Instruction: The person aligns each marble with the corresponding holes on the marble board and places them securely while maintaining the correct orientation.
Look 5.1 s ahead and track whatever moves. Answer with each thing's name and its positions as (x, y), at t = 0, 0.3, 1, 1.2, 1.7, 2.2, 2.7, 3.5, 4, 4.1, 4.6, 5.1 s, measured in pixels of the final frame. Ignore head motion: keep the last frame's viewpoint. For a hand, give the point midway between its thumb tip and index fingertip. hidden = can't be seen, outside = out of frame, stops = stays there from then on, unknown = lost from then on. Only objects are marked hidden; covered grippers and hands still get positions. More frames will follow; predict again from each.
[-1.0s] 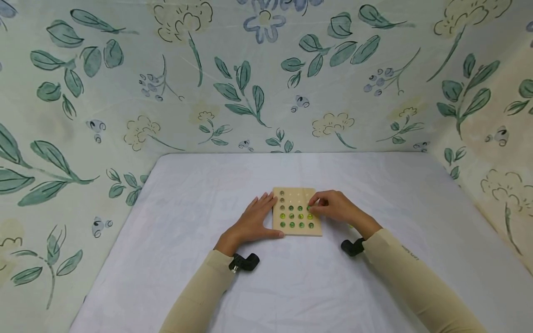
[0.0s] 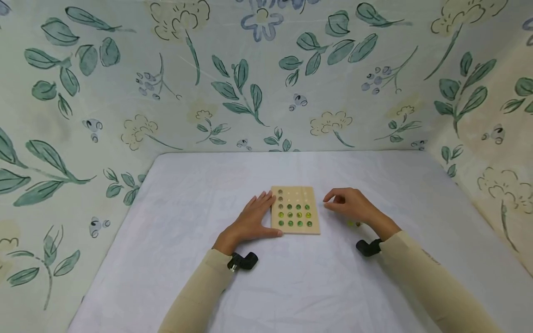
dark brown marble: hidden hidden hidden hidden hidden (358, 223) (358, 223) (358, 224) (357, 223) (357, 223) (347, 212) (332, 203)
right hand: (329, 205) (336, 208) (347, 215) (350, 216) (358, 221) (362, 226) (364, 226) (363, 227) (363, 226) (362, 225) (351, 215) (337, 204)

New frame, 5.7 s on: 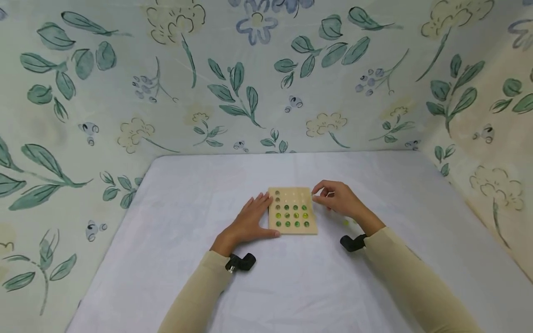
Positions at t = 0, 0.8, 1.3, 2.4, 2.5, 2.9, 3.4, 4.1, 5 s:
dark brown marble: (313, 195) (289, 193) (287, 196) stops
right hand: (318, 198) (294, 195) (290, 198) (289, 200) (288, 200) (289, 199) (292, 197) (317, 198) (334, 205)

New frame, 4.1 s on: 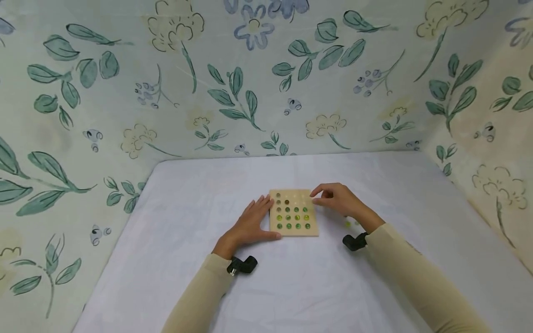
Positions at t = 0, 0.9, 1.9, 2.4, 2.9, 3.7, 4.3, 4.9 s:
dark olive marble: hidden (331, 208) (331, 208) (330, 207) (330, 209) (324, 200) (310, 195) (301, 195)
right hand: (316, 199) (334, 205) (336, 208) (335, 208) (335, 210) (329, 201) (314, 195) (306, 197)

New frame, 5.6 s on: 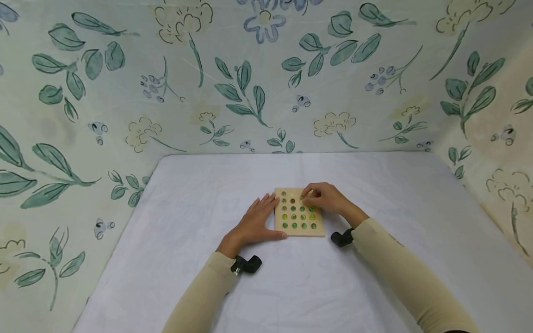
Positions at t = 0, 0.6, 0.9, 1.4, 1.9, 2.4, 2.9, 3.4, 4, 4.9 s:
right hand: (307, 200) (305, 201) (305, 201) (306, 200) (314, 199) (327, 203) (339, 207) (349, 210) (354, 213) (356, 216)

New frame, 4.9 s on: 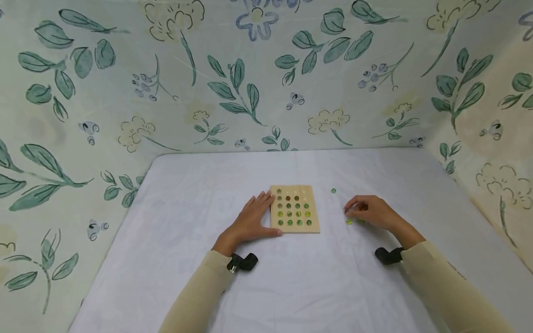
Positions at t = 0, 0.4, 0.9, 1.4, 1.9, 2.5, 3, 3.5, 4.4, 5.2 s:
red marble: (346, 212) (346, 211) (345, 209) (337, 203) (327, 199) (317, 196) (310, 195) (305, 196) stops
right hand: (351, 213) (351, 214) (350, 212) (342, 205) (331, 200) (321, 197) (315, 197) (310, 197) (309, 198) (320, 198)

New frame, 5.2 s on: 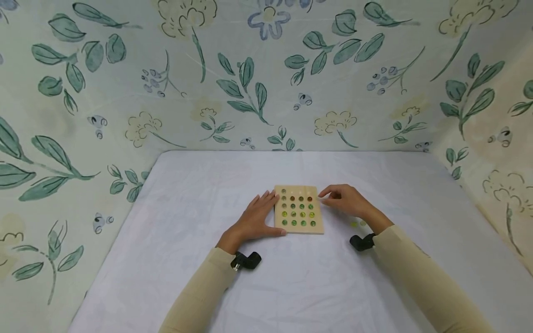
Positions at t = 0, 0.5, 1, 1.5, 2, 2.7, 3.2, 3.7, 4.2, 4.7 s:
right hand: (326, 200) (335, 203) (343, 207) (349, 211) (353, 214) (359, 219) (358, 223) (358, 225) (358, 224) (356, 221)

